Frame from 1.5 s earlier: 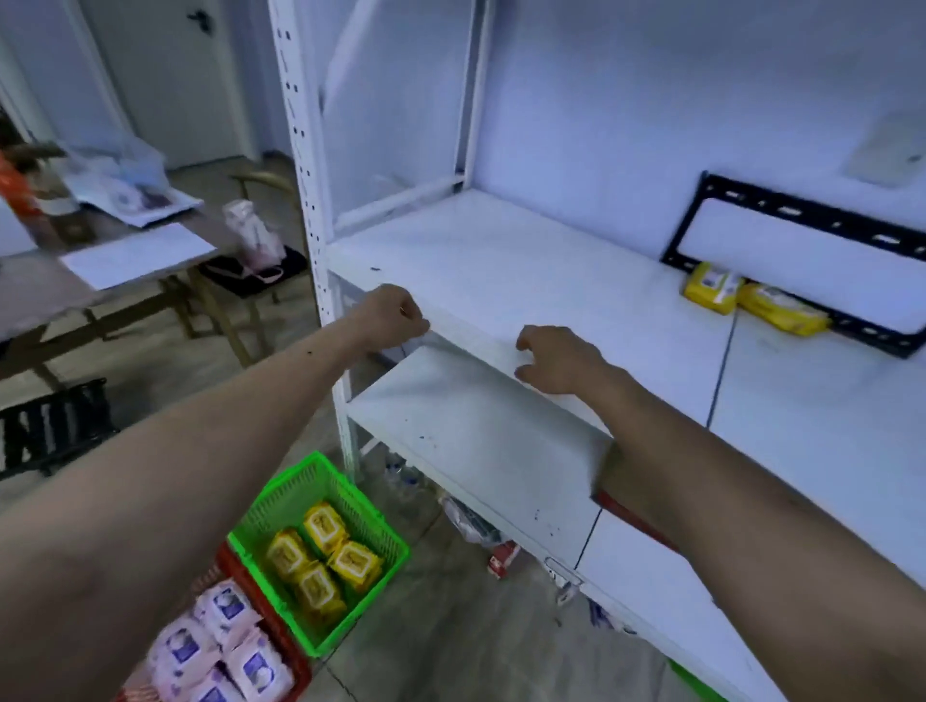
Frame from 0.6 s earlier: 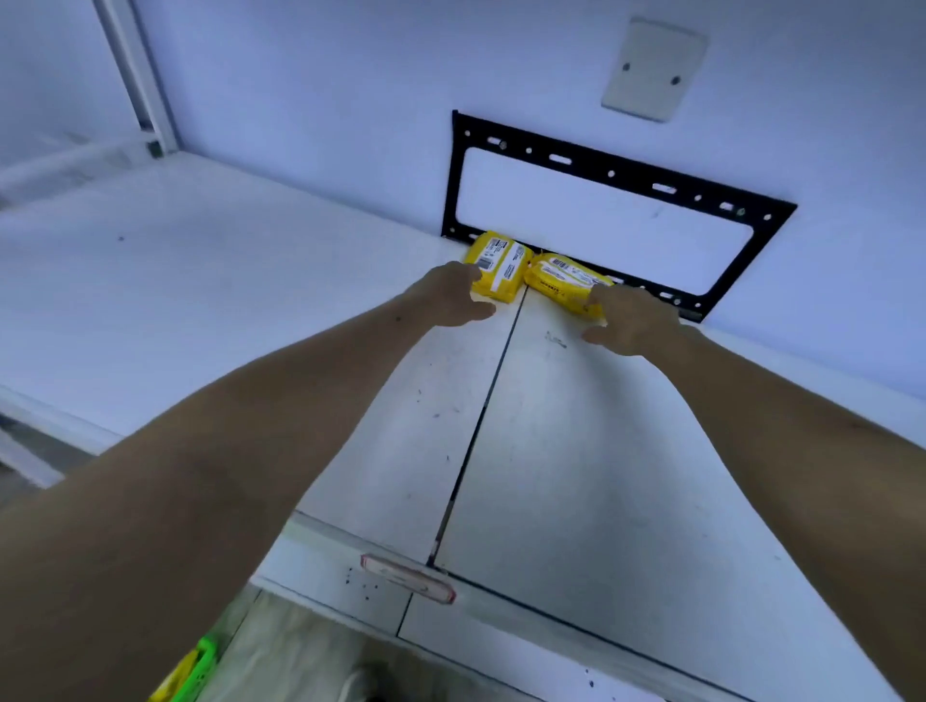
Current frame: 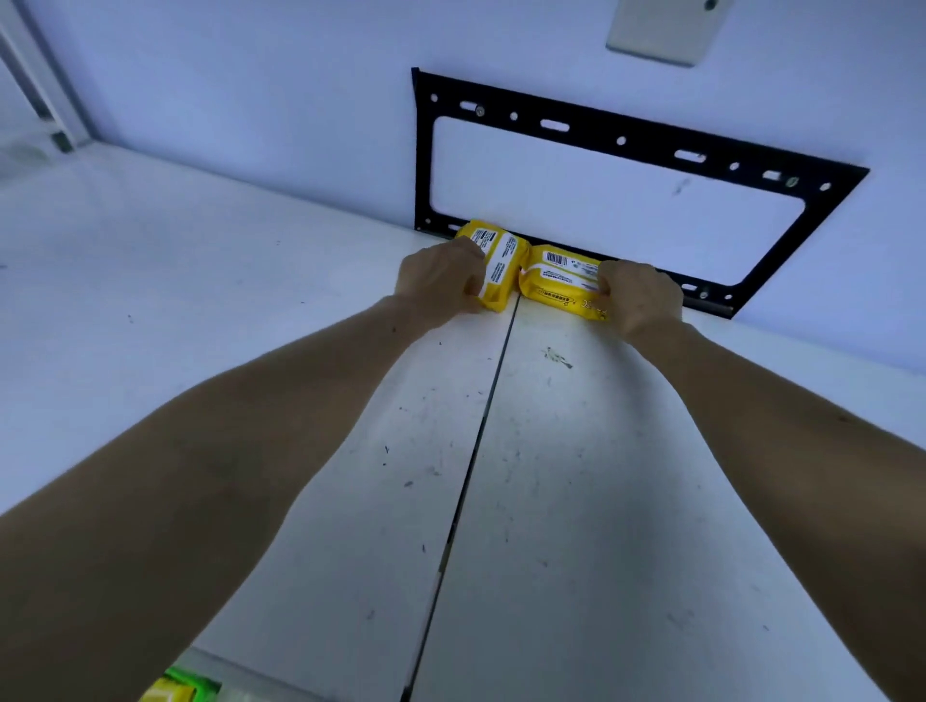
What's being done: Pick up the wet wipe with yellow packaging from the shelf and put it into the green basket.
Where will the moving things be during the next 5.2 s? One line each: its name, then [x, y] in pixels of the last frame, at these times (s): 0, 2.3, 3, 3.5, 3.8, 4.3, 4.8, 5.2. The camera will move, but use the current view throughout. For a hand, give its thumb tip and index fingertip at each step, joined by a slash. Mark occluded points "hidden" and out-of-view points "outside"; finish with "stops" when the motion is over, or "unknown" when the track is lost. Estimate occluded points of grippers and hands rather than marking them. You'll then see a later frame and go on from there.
yellow wet wipe pack: [491, 263] [213, 358] outside outside outside outside outside outside
yellow wet wipe pack: [569, 282] [411, 308] outside outside outside [79, 669] stops
left hand: [478, 303]/[471, 293] [248, 402]/[217, 369] outside outside outside outside outside outside
right hand: [623, 295]/[609, 289] [371, 328]/[389, 303] outside outside outside [58, 689]/[85, 655] [74, 685]/[70, 647] [56, 684]/[51, 653]

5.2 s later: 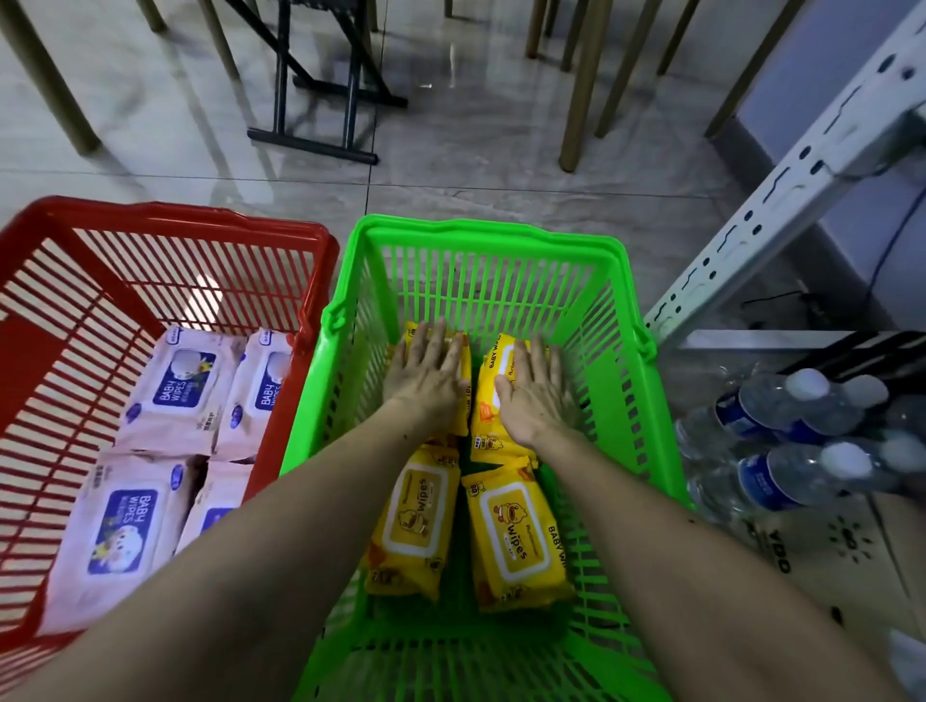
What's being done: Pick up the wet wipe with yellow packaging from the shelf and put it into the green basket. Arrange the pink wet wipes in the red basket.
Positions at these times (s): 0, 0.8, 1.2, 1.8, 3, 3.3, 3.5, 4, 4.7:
yellow wet wipe pack: [438, 379] [423, 385] [423, 385] [423, 385] [418, 390] [405, 405] stops
pink wet wipe pack: [181, 388] [181, 388] [181, 388] [181, 388] [181, 388] [181, 388] [181, 388] [181, 388] [158, 389]
pink wet wipe pack: [260, 391] [260, 391] [260, 391] [260, 391] [260, 391] [260, 391] [260, 391] [260, 391] [241, 392]
left hand: [466, 371]/[455, 327] [449, 511]/[405, 431] [458, 542]/[403, 464] [461, 556]/[435, 456] [440, 403]/[412, 354] [410, 330]/[401, 264] [251, 275]/[250, 195] [132, 370]/[132, 310] [157, 372]/[155, 330]
right hand: [497, 372]/[522, 337] [472, 537]/[525, 456] [472, 517]/[541, 465] [470, 546]/[524, 464] [500, 396]/[552, 372] [482, 334]/[514, 281] [380, 275]/[414, 207] [207, 354]/[226, 307] [233, 370]/[256, 340]

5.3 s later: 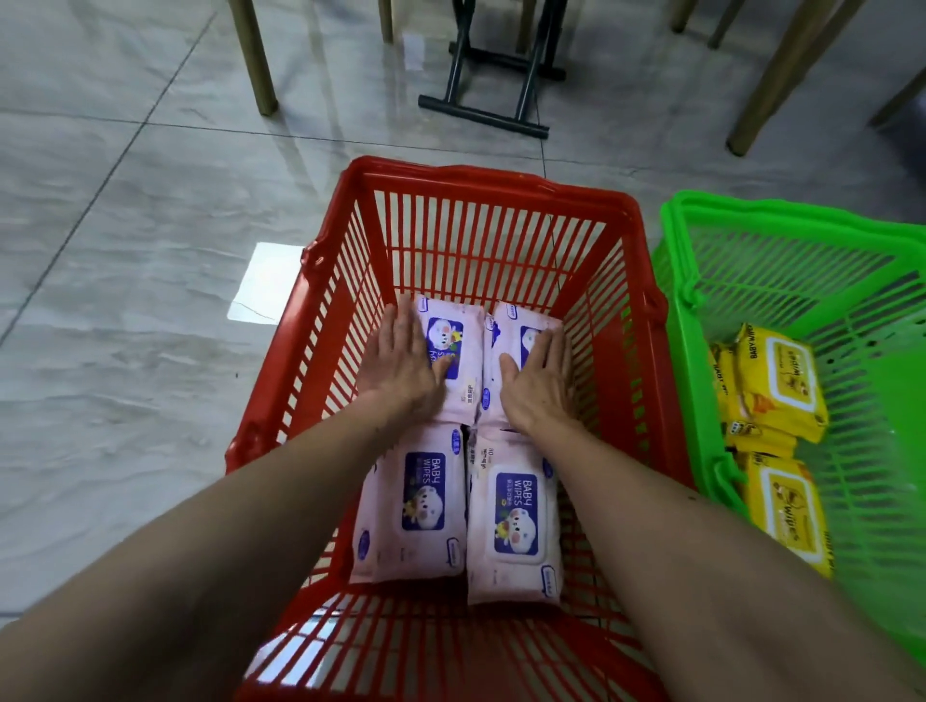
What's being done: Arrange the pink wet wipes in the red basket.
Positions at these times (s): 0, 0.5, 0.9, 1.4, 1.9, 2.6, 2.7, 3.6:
pink wet wipe pack: [441, 358] [437, 361] [438, 364] [438, 364] [438, 364] [441, 354] [442, 354] [411, 358]
left hand: [453, 354]/[420, 301] [456, 427]/[418, 342] [441, 551]/[407, 417] [446, 558]/[455, 445] [468, 477]/[444, 405] [465, 351]/[406, 311] [464, 352]/[405, 325] [448, 368]/[422, 318]
right hand: [504, 353]/[549, 327] [492, 404]/[551, 361] [490, 511]/[548, 422] [462, 571]/[484, 451] [493, 427]/[526, 422] [497, 359]/[511, 326] [502, 358]/[523, 327] [479, 369]/[495, 328]

